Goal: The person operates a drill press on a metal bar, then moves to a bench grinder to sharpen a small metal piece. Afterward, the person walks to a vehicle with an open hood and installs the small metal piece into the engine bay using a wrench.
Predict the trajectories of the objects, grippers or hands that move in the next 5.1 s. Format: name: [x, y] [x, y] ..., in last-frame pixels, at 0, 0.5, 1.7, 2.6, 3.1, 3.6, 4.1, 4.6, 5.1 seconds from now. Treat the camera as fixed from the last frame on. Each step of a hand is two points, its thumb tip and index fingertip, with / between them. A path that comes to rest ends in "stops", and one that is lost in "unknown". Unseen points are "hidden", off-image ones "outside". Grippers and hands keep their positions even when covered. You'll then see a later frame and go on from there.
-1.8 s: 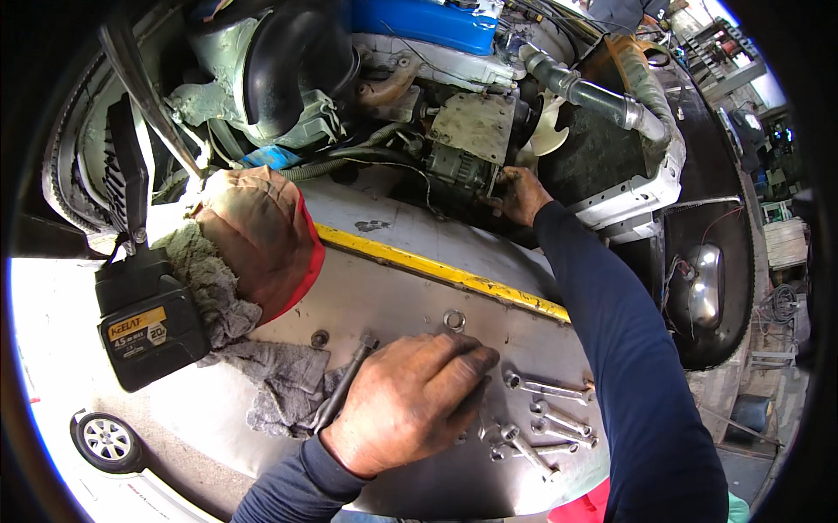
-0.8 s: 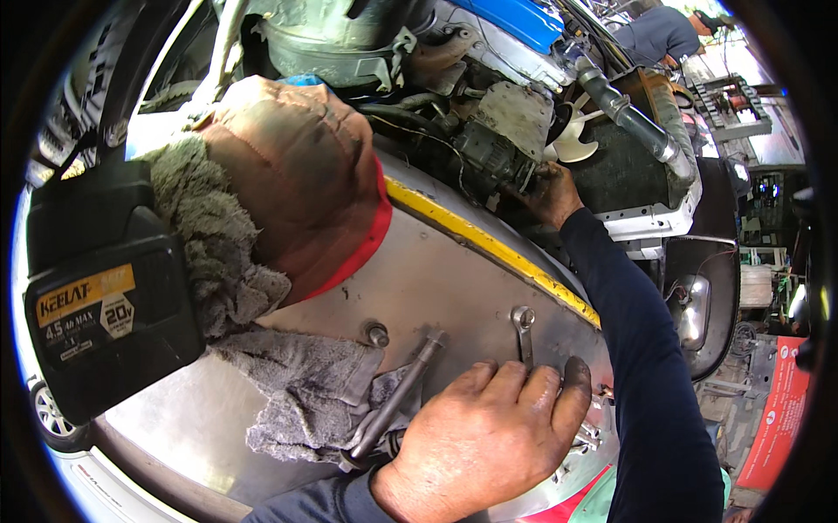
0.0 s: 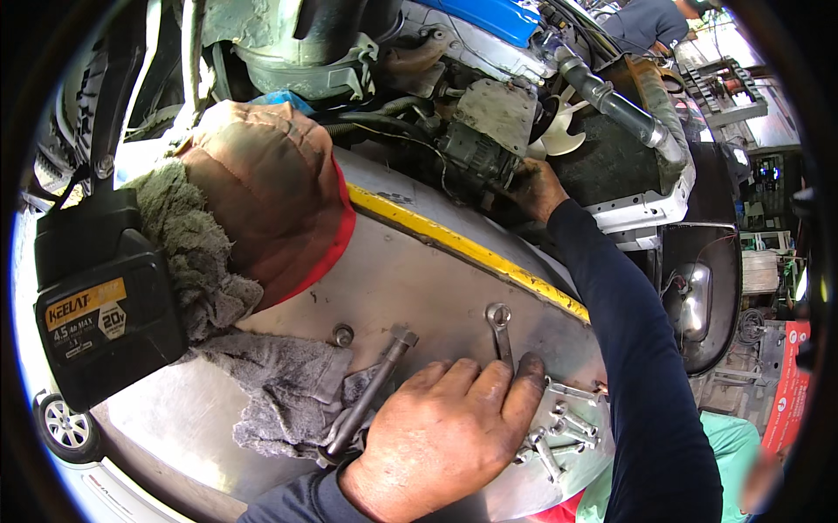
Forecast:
flat metal bracket with hole: [503, 192] [508, 174] hidden hidden hidden hidden hidden hidden hidden
left hand: [507, 412]/[534, 360] [496, 430]/[540, 354] [502, 431]/[535, 358] [506, 431]/[534, 366] [490, 429]/[521, 362] [493, 431]/[522, 367] [495, 429]/[524, 368] [499, 435]/[536, 367] [498, 426]/[525, 370]
right hand: [515, 162]/[504, 158] [506, 150]/[496, 149] [487, 168]/[488, 171] [485, 174]/[483, 179] [524, 211]/[520, 208] [544, 207]/[547, 204] stops

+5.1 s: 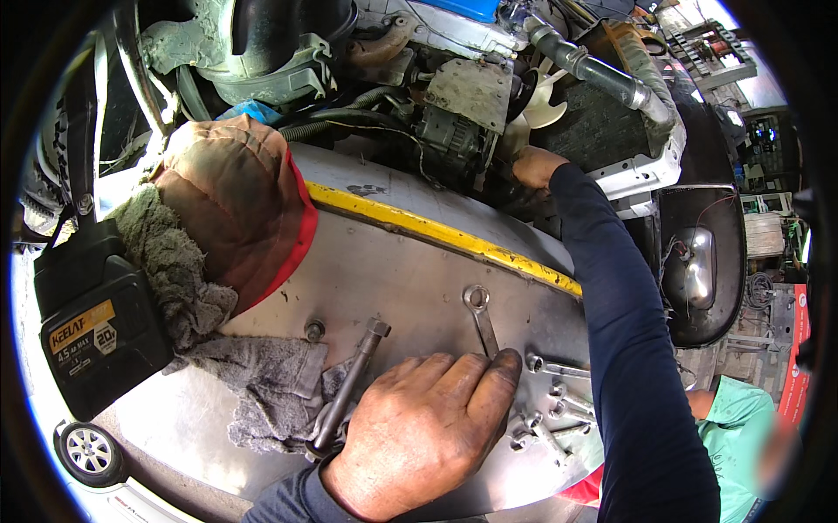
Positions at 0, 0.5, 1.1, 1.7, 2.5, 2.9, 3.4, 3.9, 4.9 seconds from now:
flat metal bracket with hole: hidden hidden hidden hidden [604, 207] [555, 420] stops
copper-colored bolt: [601, 363] [601, 363] [601, 363] [601, 363] [601, 363] [601, 363] [590, 348] [629, 417] [458, 150]
left hand: [487, 413]/[507, 353] [520, 417]/[480, 392] [486, 413]/[505, 376] [487, 382]/[459, 308] [451, 356]/[461, 314] [440, 470]/[466, 453] [481, 515]/[495, 483] [629, 437]/[621, 418] [297, 488]/[285, 463]
right hand: [531, 183]/[533, 179] [529, 182]/[530, 178] [528, 181]/[528, 177] [527, 181]/[529, 178] [609, 230]/[606, 207] [575, 408]/[592, 388] [589, 368]/[596, 355] [636, 438]/[628, 415] [460, 147]/[465, 152]

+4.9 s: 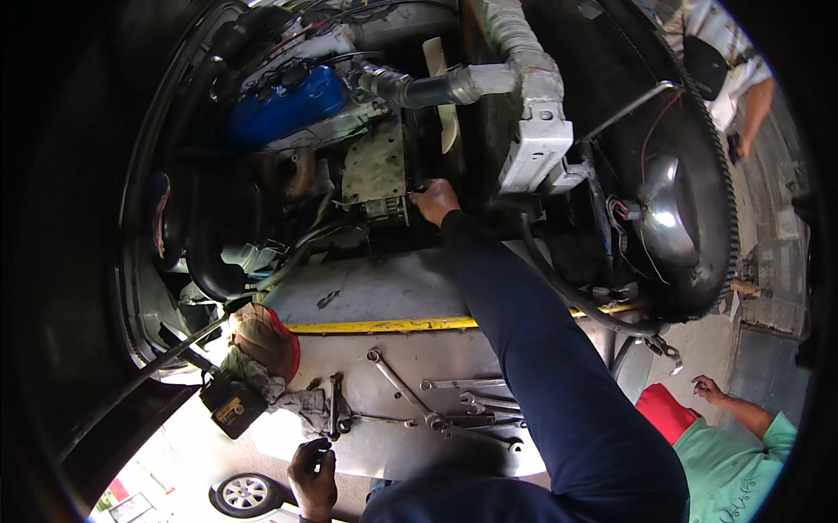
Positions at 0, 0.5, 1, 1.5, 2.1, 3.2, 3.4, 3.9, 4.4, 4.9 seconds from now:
flat metal bracket with hole: [471, 420] [471, 420] [471, 420] [471, 420] [471, 420] [447, 436] [441, 440] [429, 441] [425, 443] [413, 447]
copper-colored bolt: [412, 195] [426, 188] [430, 185] [434, 183] [496, 350] [485, 445] [472, 447] [453, 439] [451, 428] [437, 425]
left hand: [329, 455]/[325, 444] [333, 461]/[328, 450] [336, 464]/[332, 453] [333, 457]/[329, 444] [355, 454]/[350, 436] [462, 444]/[467, 430] [447, 449]/[449, 431] [433, 448]/[432, 434] [430, 451]/[434, 432] [422, 449]/[425, 434]
right hand: [409, 195]/[420, 192] [419, 190]/[423, 186] [429, 180]/[426, 175] [437, 184]/[436, 178] [505, 367]/[507, 346] [486, 458]/[496, 447] [470, 459]/[480, 450] [457, 455]/[461, 444] [451, 443]/[455, 432] [433, 438]/[442, 424]

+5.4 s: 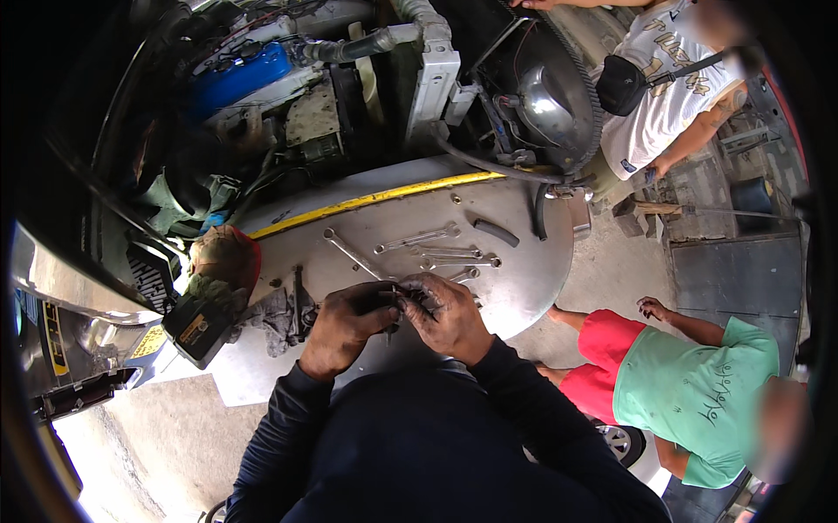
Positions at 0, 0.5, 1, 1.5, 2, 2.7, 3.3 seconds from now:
flat metal bracket with hole: [392, 303] [399, 300] [390, 305] [386, 305] [380, 295] [356, 267] [346, 283]
copper-colored bolt: [398, 292] [400, 294] [402, 297] [403, 300] [398, 290] [441, 266] [439, 266]
left hand: [397, 313]/[397, 290] [396, 312]/[391, 287] [399, 320]/[394, 297] [398, 313]/[396, 289] [386, 298]/[376, 285] [354, 285]/[365, 265] [346, 297]/[357, 283]
right hand: [404, 305]/[407, 287] [410, 308]/[401, 286] [407, 290]/[389, 299] [406, 299]/[412, 304] [397, 301]/[412, 298] [444, 276]/[458, 269] [469, 293]/[478, 280]

